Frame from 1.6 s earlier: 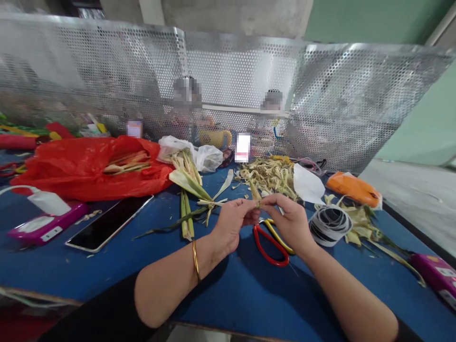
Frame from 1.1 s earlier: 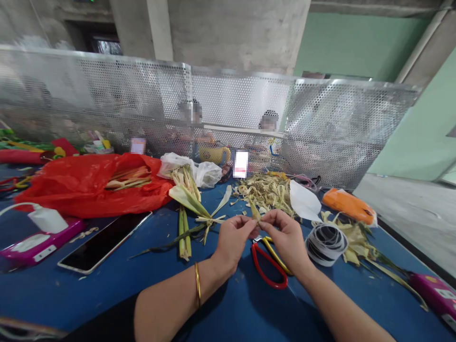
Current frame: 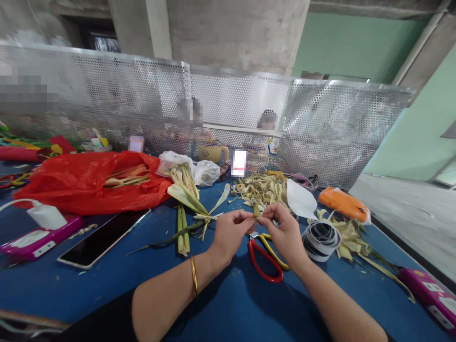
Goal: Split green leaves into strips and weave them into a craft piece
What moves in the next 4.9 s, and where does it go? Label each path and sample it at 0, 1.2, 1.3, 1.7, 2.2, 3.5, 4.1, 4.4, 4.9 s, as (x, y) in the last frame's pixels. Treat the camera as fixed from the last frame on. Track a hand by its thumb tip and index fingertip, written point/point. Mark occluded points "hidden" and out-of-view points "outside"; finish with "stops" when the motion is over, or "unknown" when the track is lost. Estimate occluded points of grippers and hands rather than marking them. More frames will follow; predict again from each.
small folded leaf strip: (256, 213) (260, 213) (259, 213) (258, 216) (245, 209) (228, 191) (232, 199) stops
red and yellow scissors: (263, 252) (263, 252) (263, 252) (263, 252) (257, 245) (259, 228) (258, 231) (259, 231) (262, 230)
left hand: (259, 218)/(257, 218) (257, 215)/(255, 218) (258, 218)/(254, 219) (256, 217)/(252, 219) (245, 205)/(242, 210) (226, 192)/(224, 195) (232, 197)/(231, 201) stops
right hand: (260, 217)/(264, 217) (258, 215)/(262, 223) (257, 216)/(260, 224) (252, 219)/(254, 223) (266, 250)/(258, 232) (250, 236)/(250, 214) (250, 233)/(246, 219) (248, 235)/(248, 232) (253, 229)/(253, 225)

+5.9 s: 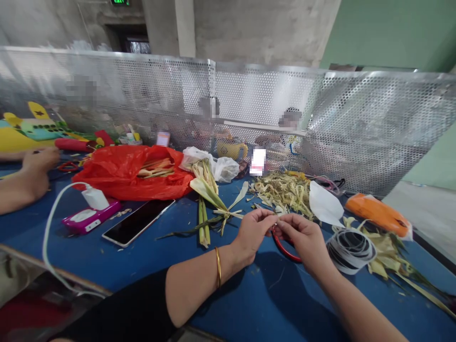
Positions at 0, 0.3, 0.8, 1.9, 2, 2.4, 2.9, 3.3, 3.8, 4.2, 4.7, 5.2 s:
woven leaf craft piece: (226, 215) (226, 215) (226, 215) (275, 213) (285, 219) (283, 223) (266, 227) (265, 222) (268, 224) (271, 225) (265, 219) (268, 225)
left hand: (278, 217)/(278, 220) (277, 217)/(275, 222) (267, 213)/(266, 214) (257, 215)/(261, 211) (263, 225)/(269, 216) (265, 228)/(274, 220) (272, 222)/(273, 232) (271, 222)/(269, 220) (272, 225)/(274, 224) (275, 231)/(275, 227) (271, 224)/(271, 224) (270, 232)/(273, 230)
right hand: (276, 220)/(277, 226) (275, 221)/(276, 223) (279, 222)/(283, 225) (284, 221)/(285, 227) (286, 221)/(286, 226) (281, 220)/(283, 226) (273, 229)/(276, 235) (272, 228)/(272, 231) (271, 227)/(276, 233) (271, 228)/(278, 235) (269, 236)/(261, 236) (272, 227)/(275, 234)

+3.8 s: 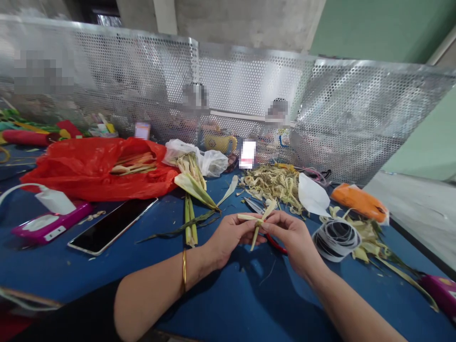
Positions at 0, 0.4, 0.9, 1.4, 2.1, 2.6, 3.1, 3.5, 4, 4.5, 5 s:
woven leaf craft piece: (259, 223) (261, 225) (255, 218) (259, 224) (265, 227) (266, 228) (264, 232) (262, 232) (261, 235) (251, 224) (250, 235)
left hand: (263, 222)/(265, 220) (266, 227)/(266, 222) (262, 221)/(262, 220) (261, 228)/(264, 226) (268, 230)/(267, 228) (266, 227)/(261, 223) (265, 233)/(264, 228) (265, 232)/(263, 241) (265, 232)/(262, 241) (255, 221)/(256, 227) (255, 227)/(258, 234)
right hand: (261, 223)/(267, 228) (262, 225)/(269, 231) (260, 232)/(252, 233) (263, 223)/(266, 230) (264, 221)/(271, 224) (265, 220)/(271, 207) (262, 224)/(269, 221) (263, 224)/(266, 219) (267, 226)/(263, 235) (309, 227)/(305, 230) (303, 267)/(301, 273)

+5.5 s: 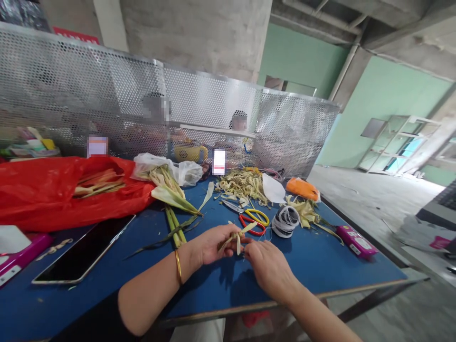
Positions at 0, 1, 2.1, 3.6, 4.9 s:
woven leaf craft piece: (237, 237) (234, 227) (227, 222) (224, 217) (234, 214)
red and yellow scissors: (250, 219) (250, 219) hidden (272, 242) (264, 239)
left hand: (242, 232)/(246, 238) (237, 225)/(238, 229) (231, 218)/(232, 221) (227, 213)/(229, 217) (238, 212)/(239, 220)
right hand: (248, 253)/(246, 260) (279, 218)/(290, 218) unknown

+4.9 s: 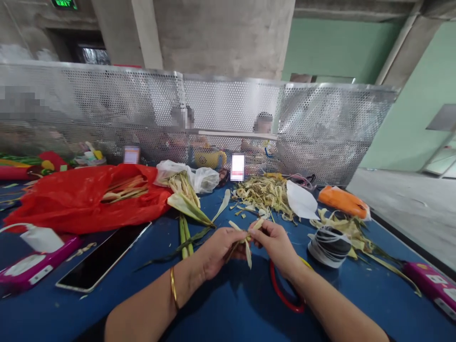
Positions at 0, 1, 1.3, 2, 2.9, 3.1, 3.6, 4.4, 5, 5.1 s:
woven leaf craft piece: (247, 236) (244, 240) (249, 260) (241, 236) (242, 237) (245, 244) (247, 250) (251, 262) (236, 219) (234, 217)
left hand: (252, 234)/(253, 244) (251, 236)/(248, 245) (258, 260)/(254, 268) (250, 231)/(245, 241) (242, 233)/(248, 238) (245, 239)/(250, 245) (250, 248)/(253, 255) (259, 260)/(257, 268) (238, 220)/(240, 220) (235, 219)/(238, 218)
right hand: (248, 230)/(249, 231) (255, 228)/(256, 235) (252, 241)/(257, 247) (248, 239)/(249, 248) (264, 219)/(269, 224) (265, 218)/(270, 222) (271, 213)/(276, 219) (269, 213)/(272, 220) (242, 243)/(249, 251) (240, 254)/(246, 263)

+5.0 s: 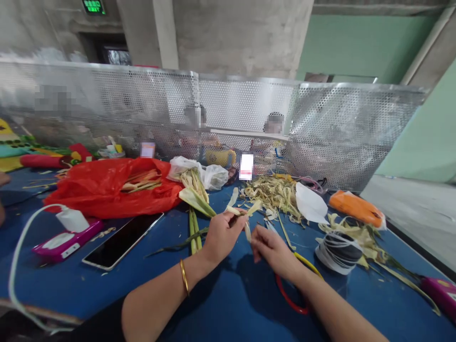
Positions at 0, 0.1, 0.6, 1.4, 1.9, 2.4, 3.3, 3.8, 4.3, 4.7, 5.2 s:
woven leaf craft piece: (244, 216) (242, 214) (252, 240) (252, 237) (247, 223) (254, 249) (257, 251) (249, 228) (255, 254) (249, 226) (255, 247)
left hand: (247, 217)/(248, 217) (244, 215)/(246, 215) (257, 243)/(249, 255) (252, 240)/(252, 246) (251, 224)/(253, 227) (255, 254)/(250, 262) (261, 254)/(260, 258) (251, 227)/(252, 231) (262, 255)/(257, 252) (252, 225)/(249, 226) (264, 251)/(259, 247)
right hand: (249, 239)/(256, 247) (247, 249)/(252, 258) (262, 227)/(263, 238) (256, 243)/(257, 254) (260, 225)/(263, 233) (260, 232)/(264, 243) (263, 227)/(267, 235) (257, 227)/(259, 234) (261, 231)/(270, 242) (255, 234)/(260, 242) (260, 238)/(263, 244)

